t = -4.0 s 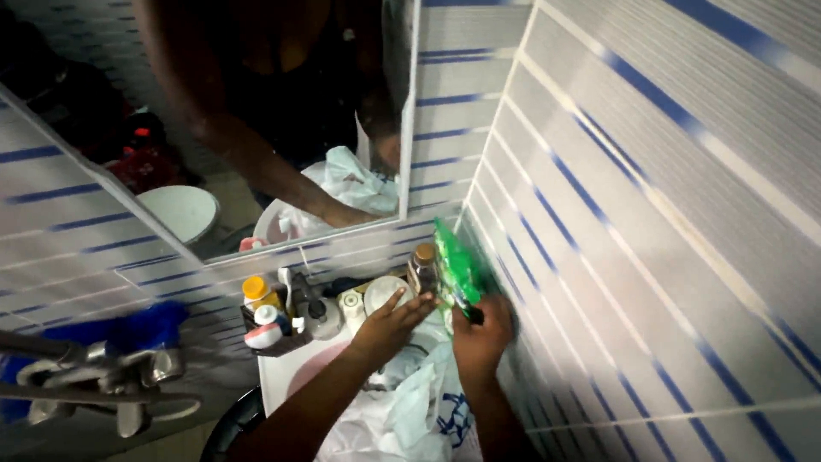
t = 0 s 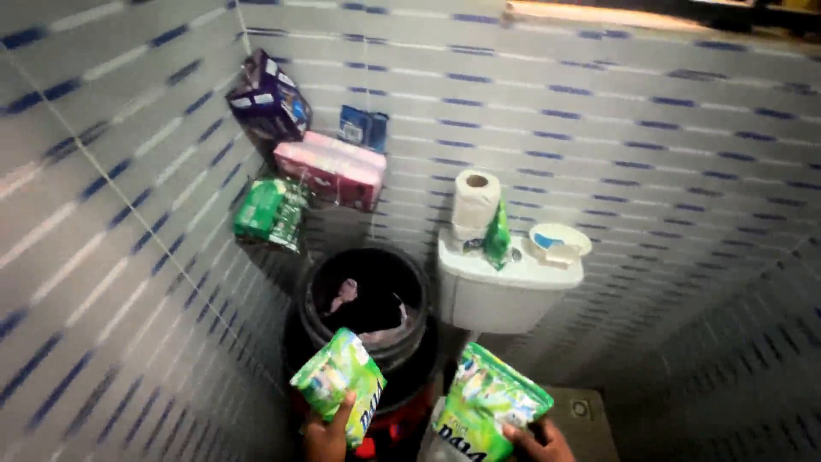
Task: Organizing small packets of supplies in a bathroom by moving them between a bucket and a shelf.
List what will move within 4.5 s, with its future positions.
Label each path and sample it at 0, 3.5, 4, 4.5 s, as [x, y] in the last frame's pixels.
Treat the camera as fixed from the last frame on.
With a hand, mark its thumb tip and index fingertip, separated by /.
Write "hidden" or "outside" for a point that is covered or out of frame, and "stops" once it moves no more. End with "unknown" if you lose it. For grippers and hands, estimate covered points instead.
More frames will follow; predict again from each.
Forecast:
light green detergent packet: [489, 407] [384, 309] stops
light green detergent packet: [341, 382] [360, 295] stops
purple packet: [268, 103] [268, 103] [262, 107] [359, 298]
right hand: [508, 427]/[510, 418] [323, 225]/[330, 230] [232, 110]/[244, 102] [350, 296]/[360, 292]

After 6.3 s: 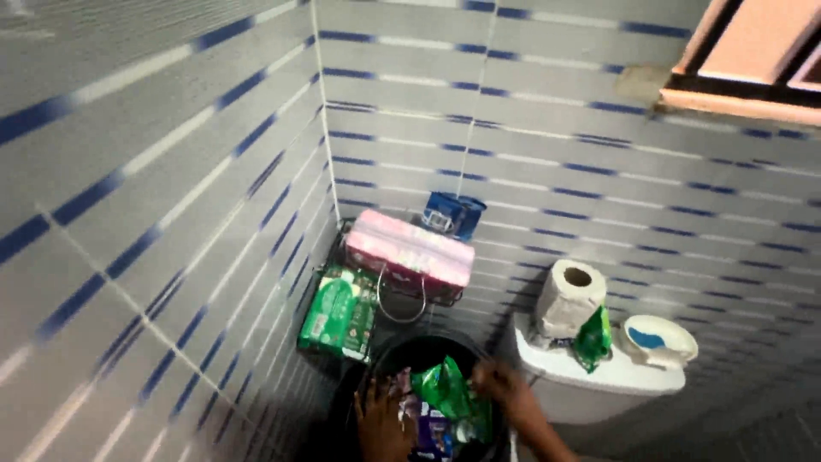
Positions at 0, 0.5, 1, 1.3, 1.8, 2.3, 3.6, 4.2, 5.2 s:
blue packet: [453, 216] [448, 212] [497, 336] [463, 400] [465, 379] [475, 375] stops
pink pack with handles: [408, 255] [408, 255] [408, 255] [408, 255] [408, 255] [398, 250] [463, 419] stops
right hand: [480, 377]/[478, 375] [464, 215]/[468, 207] [525, 335]/[525, 337] [479, 416]/[484, 414] [475, 351]/[515, 317] [403, 280]/[434, 218] [491, 421]/[493, 424] [483, 454]/[486, 432] [486, 445]/[483, 430]

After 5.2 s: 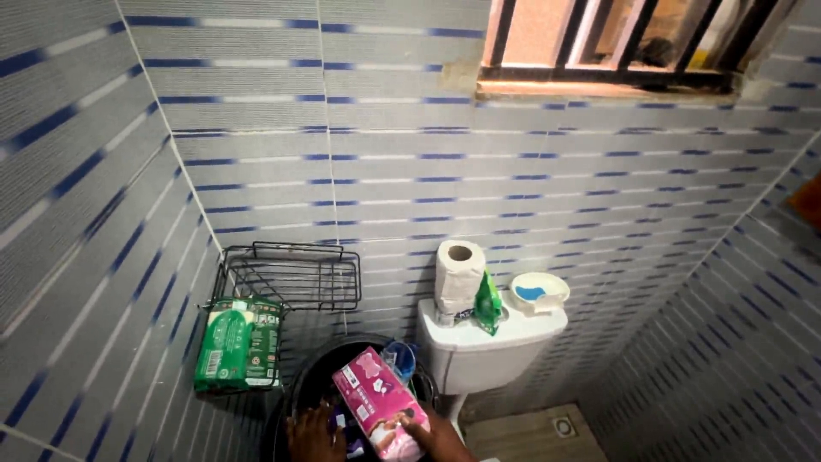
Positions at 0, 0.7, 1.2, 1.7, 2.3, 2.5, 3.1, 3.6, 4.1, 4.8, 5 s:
purple packet: [346, 431] [348, 428] [344, 431] [348, 434] [334, 428] [330, 424] [331, 422] [334, 423] [336, 423] [342, 419] [342, 418]
pink pack with handles: [381, 404] [382, 403] [383, 406] [399, 375] [272, 259] stops
bright green wipes pack: [224, 346] [224, 346] [224, 346] [224, 346] [224, 346] [224, 346] [224, 346] [214, 354] [378, 267] [348, 273] [347, 278]
left hand: [341, 430]/[330, 407] [341, 428]/[330, 406] [338, 429]/[331, 407] [335, 428]/[329, 406] [330, 429]/[324, 406] [328, 425]/[322, 404] [326, 423]/[321, 402] [331, 433]/[324, 405] [330, 425]/[324, 405] stops
right hand: [403, 419]/[402, 408] [406, 419]/[403, 406] [406, 419]/[405, 405] [439, 405]/[426, 368] [319, 282]/[294, 242] [310, 286]/[290, 243] [295, 337]/[297, 286] [219, 386]/[210, 321] [368, 299]/[362, 249] [339, 290]/[333, 234] [340, 292]/[332, 241]

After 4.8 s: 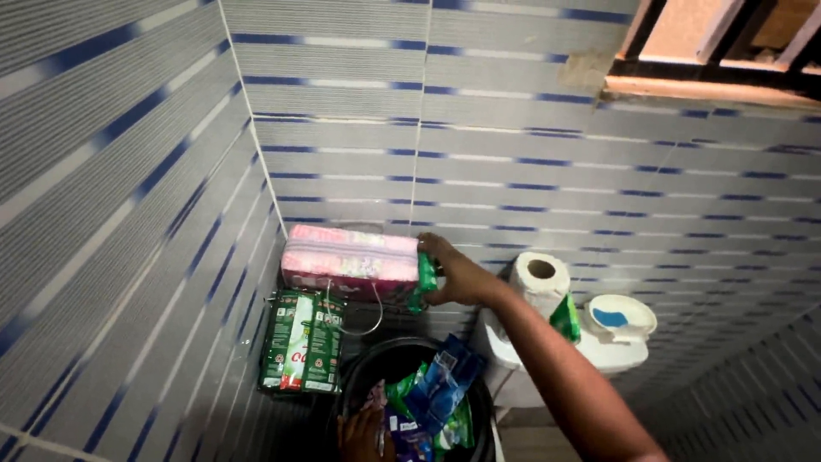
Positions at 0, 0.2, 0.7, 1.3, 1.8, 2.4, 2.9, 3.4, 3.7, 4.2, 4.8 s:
purple packet: [405, 435] [406, 435] [407, 434] [406, 438] [405, 433] [403, 437] [401, 444] [386, 448] stops
bright green wipes pack: [425, 280] [423, 285] [422, 286] [431, 251] [427, 256] [427, 258] [427, 253] [430, 260] stops
left hand: [388, 431]/[384, 411] [389, 431]/[384, 411] [389, 433]/[384, 411] [387, 432]/[383, 409] [387, 431]/[383, 412] [387, 433]/[383, 409] [385, 432]/[381, 411] [347, 431]/[340, 413] [289, 404]/[291, 396] [299, 400]/[287, 400] [309, 399]/[289, 397]
right hand: [421, 304]/[418, 238] [421, 305]/[416, 246] [405, 317]/[414, 257] [418, 277]/[424, 232] [414, 262]/[419, 238] [402, 311]/[430, 235] [396, 298]/[402, 253] [372, 379]/[368, 373] [355, 399]/[350, 392] [309, 387]/[297, 378] [302, 342]/[282, 347]

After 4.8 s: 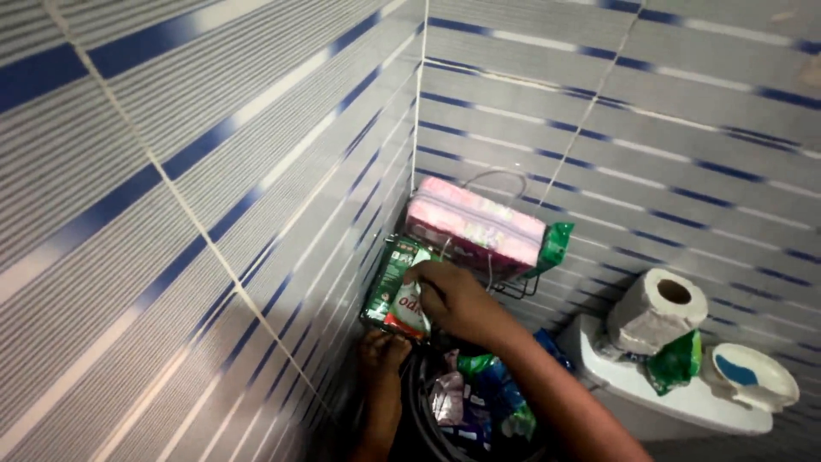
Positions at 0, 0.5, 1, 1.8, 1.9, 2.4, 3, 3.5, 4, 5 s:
green, white and red Hypo sachet: [413, 298] [418, 296] [419, 302] [489, 357] stops
stack of dark green sachets: [391, 285] [391, 285] [391, 285] [391, 285] [404, 292] [406, 290] [407, 296] [404, 308] [399, 334] [494, 369]
left hand: [401, 340]/[382, 332] [394, 336]/[380, 332] [393, 333]/[376, 332] [386, 334]/[382, 331] [379, 333]/[381, 327] [378, 330]/[372, 321] [382, 335]/[365, 322] [384, 347]/[385, 344] [390, 359]/[368, 337] [456, 368]/[452, 372]
right hand: [428, 286]/[407, 284] [444, 342]/[434, 329] [422, 284]/[414, 295] [432, 349]/[435, 355] [428, 342]/[431, 350] [420, 325]/[421, 328] [419, 346]/[426, 349] [410, 348]/[425, 348] [405, 365]/[423, 351] [504, 377]/[493, 386]

